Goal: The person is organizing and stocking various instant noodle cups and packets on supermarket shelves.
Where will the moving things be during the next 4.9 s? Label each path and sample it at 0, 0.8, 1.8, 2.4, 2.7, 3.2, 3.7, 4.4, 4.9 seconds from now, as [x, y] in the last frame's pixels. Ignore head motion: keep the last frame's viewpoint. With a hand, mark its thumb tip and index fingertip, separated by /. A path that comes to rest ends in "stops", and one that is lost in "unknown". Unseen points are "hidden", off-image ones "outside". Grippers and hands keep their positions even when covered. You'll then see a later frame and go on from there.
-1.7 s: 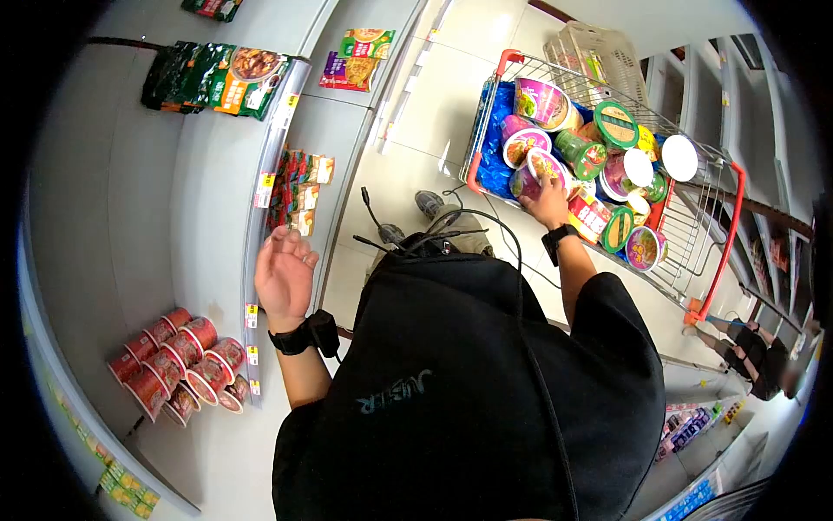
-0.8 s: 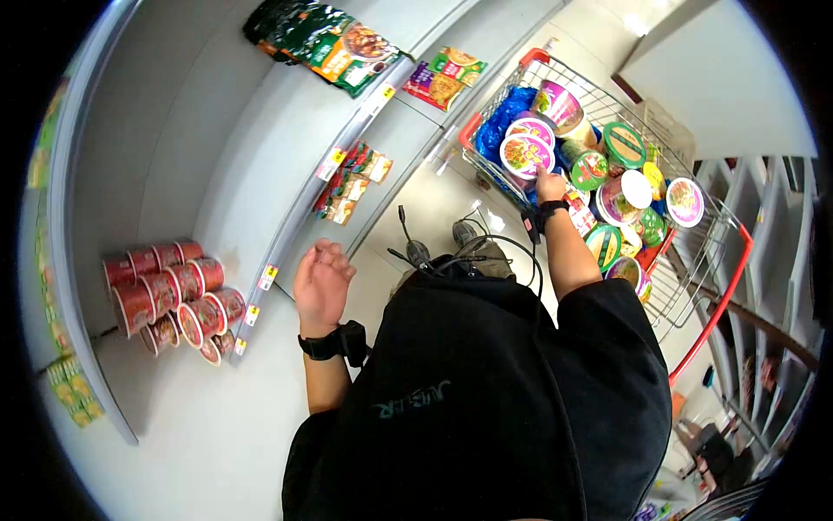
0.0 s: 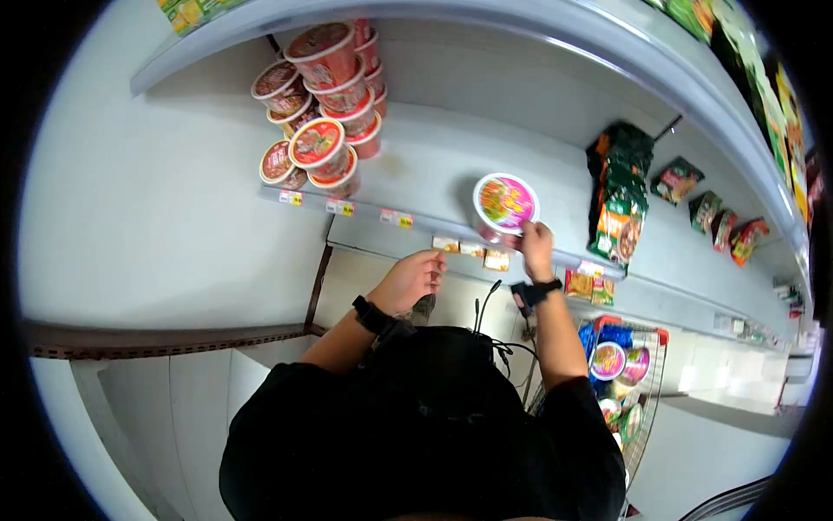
pink noodle cup: [504, 207] [374, 109] stops
pink noodle cup: [527, 484] [527, 484] [570, 497] [482, 140] [372, 59] [372, 59] hidden hidden [386, 101]
left hand: [434, 253]/[439, 260] [429, 205]/[435, 212] [506, 212]/[510, 221] [362, 184]/[367, 190] [312, 200]/[320, 201] [404, 149]/[409, 158] [455, 98]/[435, 98] [400, 81]/[395, 79] [371, 87]/[392, 88]
right hand: [524, 218]/[520, 224] [615, 359]/[616, 363] [581, 495]/[583, 499] [508, 148]/[501, 156] [406, 106]/[403, 112] [616, 260]/[609, 256] [631, 370]/[625, 366] [636, 335]/[628, 332] [627, 340]/[623, 335]

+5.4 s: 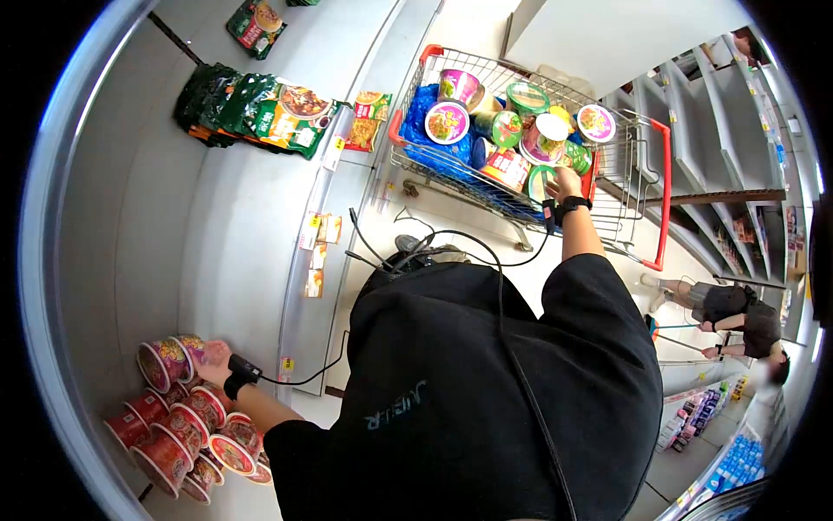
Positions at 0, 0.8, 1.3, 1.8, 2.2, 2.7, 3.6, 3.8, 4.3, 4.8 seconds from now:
pink noodle cup: [446, 122] [444, 130] [384, 96] [135, 345] [135, 384] [155, 397] stops
pink noodle cup: [458, 87] [458, 87] [458, 87] [458, 87] [458, 87] [458, 87] [433, 89] [432, 91] [264, 111] [122, 429]
left hand: [192, 347]/[201, 340] [245, 344]/[252, 339] [268, 385]/[271, 381] [276, 430]/[277, 426] [299, 451]/[301, 448] [280, 396]/[283, 391] [280, 323]/[286, 317] [288, 322]/[293, 316] [287, 347]/[290, 342] [302, 441]/[302, 435]
right hand: [554, 160]/[555, 162] [456, 133]/[465, 119] [401, 83]/[412, 87] [126, 326]/[131, 332] [137, 382]/[129, 362] [289, 154]/[288, 139] [440, 78]/[443, 71] [438, 75]/[439, 73] [277, 93]/[272, 90] [112, 420]/[102, 420]

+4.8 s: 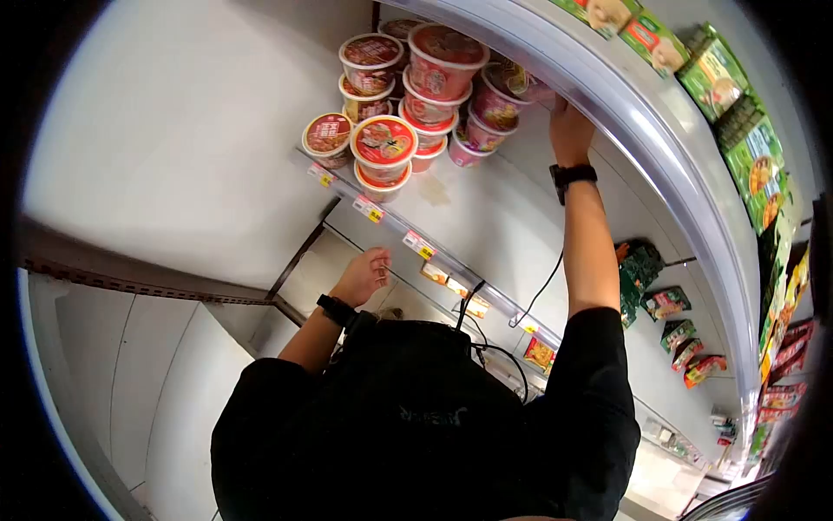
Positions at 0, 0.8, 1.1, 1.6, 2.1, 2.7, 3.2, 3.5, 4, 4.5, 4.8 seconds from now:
pink noodle cup: [527, 81] [546, 144] stops
pink noodle cup: outside outside outside outside [627, 470] [419, 213] stops
pink noodle cup: [527, 505] [527, 505] [527, 505] [527, 505] [527, 505] [527, 505] [527, 505] [527, 505] [528, 510] [532, 508] [577, 502]
left hand: [379, 247]/[385, 251] [485, 296]/[487, 304] [553, 357]/[553, 364] [559, 378]/[557, 382] [526, 341]/[525, 348] [376, 262]/[380, 267] [485, 296]/[484, 303] [542, 355]/[541, 362] [539, 379]/[538, 386] [519, 370]/[518, 375] [515, 372]/[514, 378]
right hand: [553, 90]/[560, 78] [610, 485]/[612, 492] outside outside [617, 487]/[611, 486] [470, 223]/[466, 223] [586, 441]/[585, 439] [534, 511]/[527, 512] outside [541, 503]/[547, 519] [585, 512]/[584, 509]

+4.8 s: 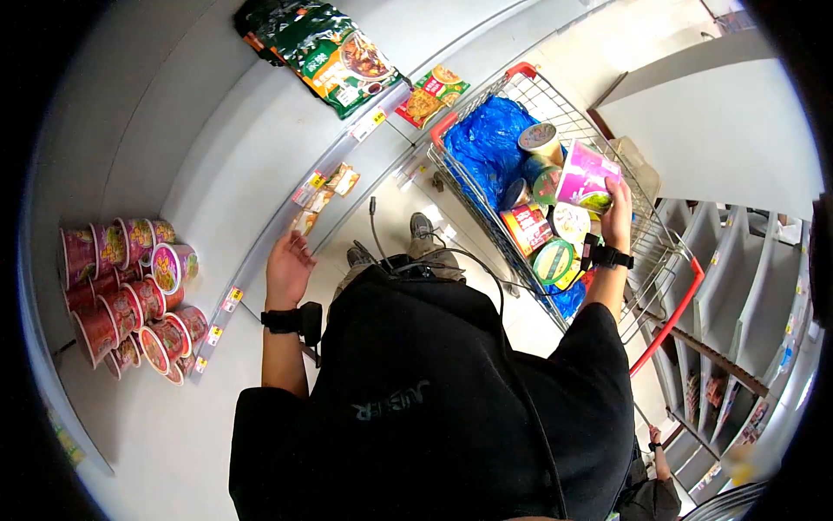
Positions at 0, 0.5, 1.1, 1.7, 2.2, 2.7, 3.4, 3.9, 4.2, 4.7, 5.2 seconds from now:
pink noodle cup: [587, 177] [205, 258] [135, 286] [156, 298] stops
cream noodle cup: [570, 221] [570, 221] [570, 221] [570, 221] [570, 221] [570, 221] [579, 223] [472, 156] [261, 179] [174, 220] [174, 220]
left hand: [285, 233]/[296, 232] [196, 274]/[206, 245] [186, 353]/[189, 340] [242, 256]/[252, 256] [375, 221]/[385, 225] [368, 237]/[378, 238] [335, 264]/[344, 265] [279, 257]/[291, 255] [222, 319]/[229, 316] [213, 329]/[216, 324] [284, 251]/[294, 252]
right hand: [610, 178]/[608, 171] [194, 219]/[206, 192] [148, 274]/[157, 269] [564, 237]/[567, 233] [563, 256]/[578, 259] [574, 265]/[582, 260] [593, 223]/[593, 231] [506, 166]/[504, 173] [274, 165]/[281, 169] [255, 155]/[254, 152] [590, 197]/[588, 197]

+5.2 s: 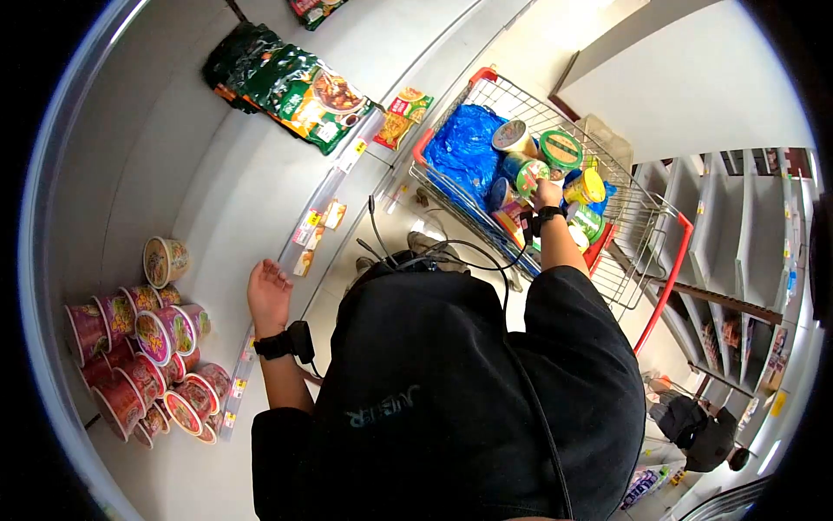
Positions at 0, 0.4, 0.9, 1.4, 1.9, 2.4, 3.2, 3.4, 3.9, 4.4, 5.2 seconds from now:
cream noodle cup: [514, 138] [492, 121] [482, 108] [290, 98] [132, 260] [130, 259] [129, 255] [132, 257] [142, 245] stops
red and yellow noodle cup: [513, 223] [513, 223] [513, 223] [513, 223] [513, 223] [513, 223] [513, 223] [513, 223] [502, 199] [521, 189] [521, 189]
left hand: [260, 259]/[269, 259] [289, 271]/[297, 268] [275, 278]/[284, 274] [236, 299]/[243, 295] [210, 370]/[213, 366] [160, 309]/[165, 295] [114, 262]/[118, 240] [122, 265]/[133, 243] [164, 271]/[176, 254] [187, 260]/[202, 246] [205, 261]/[221, 250]
right hand: [539, 172]/[538, 173] [497, 127]/[510, 133] [491, 109]/[500, 116] [320, 88]/[319, 96] [130, 238]/[134, 241] [262, 140]/[260, 143] [534, 208]/[533, 209] [505, 206]/[517, 196] [507, 200]/[520, 183] [516, 157]/[517, 164] [491, 227]/[500, 197]

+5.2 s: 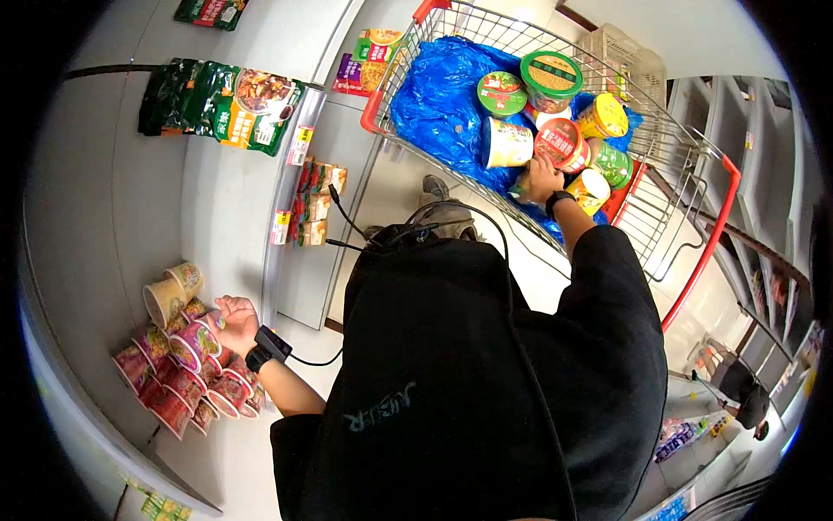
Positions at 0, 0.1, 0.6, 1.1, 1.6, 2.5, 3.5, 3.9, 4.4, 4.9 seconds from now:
cream noodle cup: [506, 143] [506, 143] [500, 146] [300, 166] [145, 325] [141, 310] [139, 311] [139, 311] hidden hidden
yellow noodle cup: [588, 191] [588, 191] [588, 191] [588, 191] [588, 191] [588, 191] [575, 158] [300, 218] [217, 253] hidden
left hand: [207, 313]/[218, 298] [208, 306]/[219, 291] [218, 288]/[229, 275] [275, 256]/[277, 225] [148, 340]/[151, 323] [138, 317]/[148, 309] [227, 230]/[241, 218] [276, 221]/[273, 188] [216, 278]/[216, 266] [216, 304]/[220, 293]
right hand: [524, 196]/[534, 155] [513, 174]/[533, 146] [497, 150]/[527, 127] [330, 176]/[318, 129] [220, 264]/[216, 232] [488, 143]/[496, 136] [599, 148]/[598, 141] [296, 157]/[304, 164] [218, 247]/[223, 226] [206, 211]/[209, 208]

